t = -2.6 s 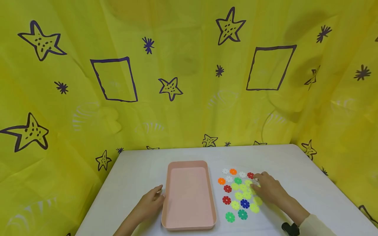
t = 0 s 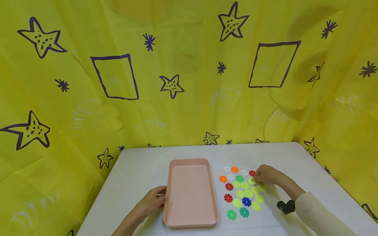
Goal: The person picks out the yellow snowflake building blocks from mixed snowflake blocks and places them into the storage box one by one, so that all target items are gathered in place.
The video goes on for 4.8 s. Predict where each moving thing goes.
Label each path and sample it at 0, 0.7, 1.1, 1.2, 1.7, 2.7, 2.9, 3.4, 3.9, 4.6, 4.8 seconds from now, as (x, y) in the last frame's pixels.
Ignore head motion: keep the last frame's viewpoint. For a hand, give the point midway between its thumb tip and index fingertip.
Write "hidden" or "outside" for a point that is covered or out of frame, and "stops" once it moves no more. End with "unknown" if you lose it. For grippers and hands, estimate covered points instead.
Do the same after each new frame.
yellow snowflake block: (252, 182) (226, 165) (204, 162) (200, 163) (185, 169) (177, 171) stops
right hand: (258, 181) (233, 168) (212, 164) (207, 165) (191, 169) (186, 171) (187, 171) (194, 164) (224, 164) (240, 184) (240, 185)

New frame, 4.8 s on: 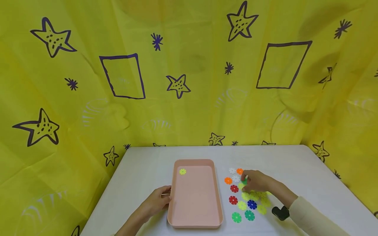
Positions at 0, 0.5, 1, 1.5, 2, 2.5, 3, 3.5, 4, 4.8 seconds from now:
yellow snowflake block: (241, 186) (241, 186) (242, 186) (244, 186) (245, 186) (245, 186) (235, 176) (214, 167) (196, 169) (185, 177)
right hand: (245, 187) (244, 188) (245, 187) (248, 186) (250, 186) (253, 187) (242, 179) (220, 170) (202, 171) (190, 179)

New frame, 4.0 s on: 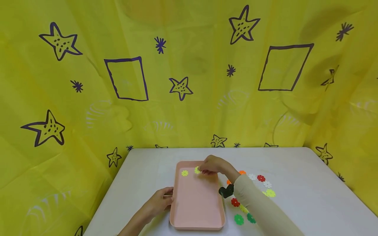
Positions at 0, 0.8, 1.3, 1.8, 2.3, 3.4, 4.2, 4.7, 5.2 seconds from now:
yellow snowflake block: (198, 170) (187, 178) (184, 180) stops
right hand: (204, 172) (192, 180) (190, 182) (190, 182) (200, 174) (255, 186) (257, 190) (258, 189) unknown

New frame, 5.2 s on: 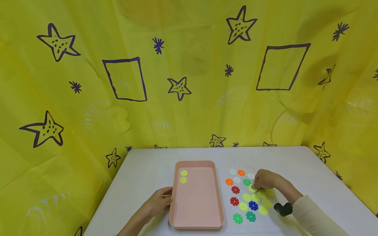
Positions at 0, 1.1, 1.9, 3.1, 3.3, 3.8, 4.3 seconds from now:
yellow snowflake block: hidden (225, 170) (198, 173) (184, 187) stops

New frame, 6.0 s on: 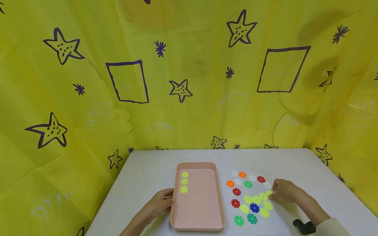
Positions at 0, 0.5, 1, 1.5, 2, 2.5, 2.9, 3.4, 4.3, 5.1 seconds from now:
yellow snowflake block: (270, 193) (270, 192) (270, 192) (271, 191) (264, 185) (244, 177) (222, 174) (199, 180) (185, 197) (182, 199)

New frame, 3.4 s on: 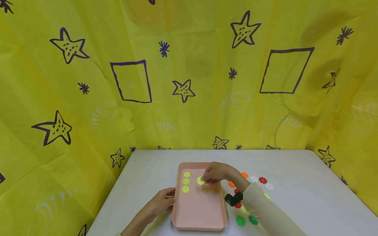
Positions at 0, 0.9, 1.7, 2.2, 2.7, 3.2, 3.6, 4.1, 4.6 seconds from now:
yellow snowflake block: (201, 180) (187, 197) (184, 199) stops
right hand: (207, 182) (192, 198) (191, 200) (208, 184) (247, 183) (268, 196) (268, 197) (267, 197) (271, 197)

